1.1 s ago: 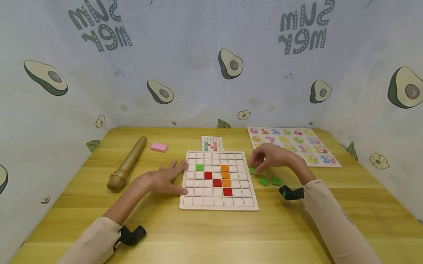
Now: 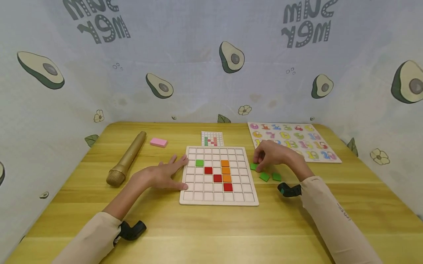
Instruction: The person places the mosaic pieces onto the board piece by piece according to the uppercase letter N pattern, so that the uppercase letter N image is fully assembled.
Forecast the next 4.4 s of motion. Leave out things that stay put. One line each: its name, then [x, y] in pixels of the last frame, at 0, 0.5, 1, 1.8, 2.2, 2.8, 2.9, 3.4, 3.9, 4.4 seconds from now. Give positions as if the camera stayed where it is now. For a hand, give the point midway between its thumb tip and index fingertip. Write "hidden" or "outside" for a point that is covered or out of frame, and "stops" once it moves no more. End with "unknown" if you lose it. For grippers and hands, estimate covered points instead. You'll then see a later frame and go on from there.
green square mosaic tile: [254, 166] [254, 167] [255, 169] [251, 152] [251, 158] [252, 159] [252, 158] [248, 157] [241, 158] [226, 159]
right hand: [264, 169] [264, 170] [265, 171] [258, 155] [260, 160] [260, 163] [260, 162] [256, 157] [250, 156] [236, 157]

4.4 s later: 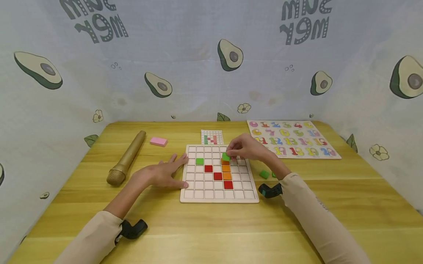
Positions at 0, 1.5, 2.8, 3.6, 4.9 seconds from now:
green square mosaic tile: [226, 157] [200, 168] stops
right hand: [236, 155] [208, 165] [208, 169] [225, 165] [270, 171]

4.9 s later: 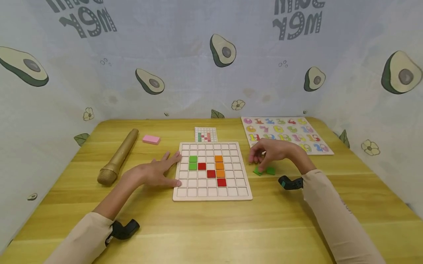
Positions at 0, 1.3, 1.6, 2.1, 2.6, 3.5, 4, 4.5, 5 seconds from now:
green square mosaic tile: [258, 172] [256, 169] [256, 169] [254, 165] [251, 163] [238, 166] [229, 168] [220, 171] [210, 170]
right hand: [263, 168] [265, 170] [265, 170] [263, 166] [259, 163] [249, 165] [238, 166] [228, 169] [217, 169]

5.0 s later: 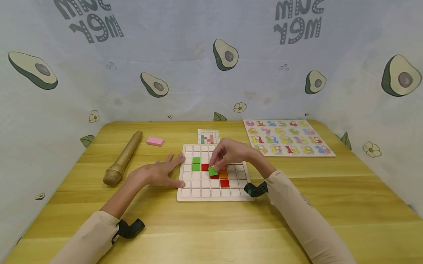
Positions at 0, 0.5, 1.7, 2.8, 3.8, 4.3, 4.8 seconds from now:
green square mosaic tile: [213, 171] [202, 173] [196, 175] stops
right hand: [220, 170] [210, 171] [203, 174] [220, 170] [258, 167] [268, 169] [274, 169]

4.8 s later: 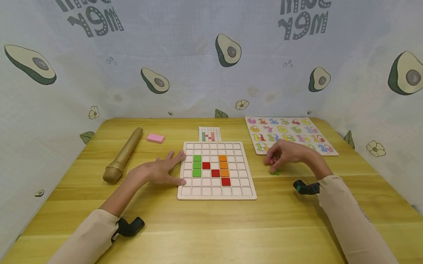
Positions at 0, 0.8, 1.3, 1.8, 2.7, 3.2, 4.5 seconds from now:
green square mosaic tile: [276, 172] [272, 170] [271, 170] [269, 170] [260, 168] [249, 167] [221, 176]
right hand: [276, 168] [280, 170] [280, 171] [279, 171] [269, 165] [257, 164] [230, 173]

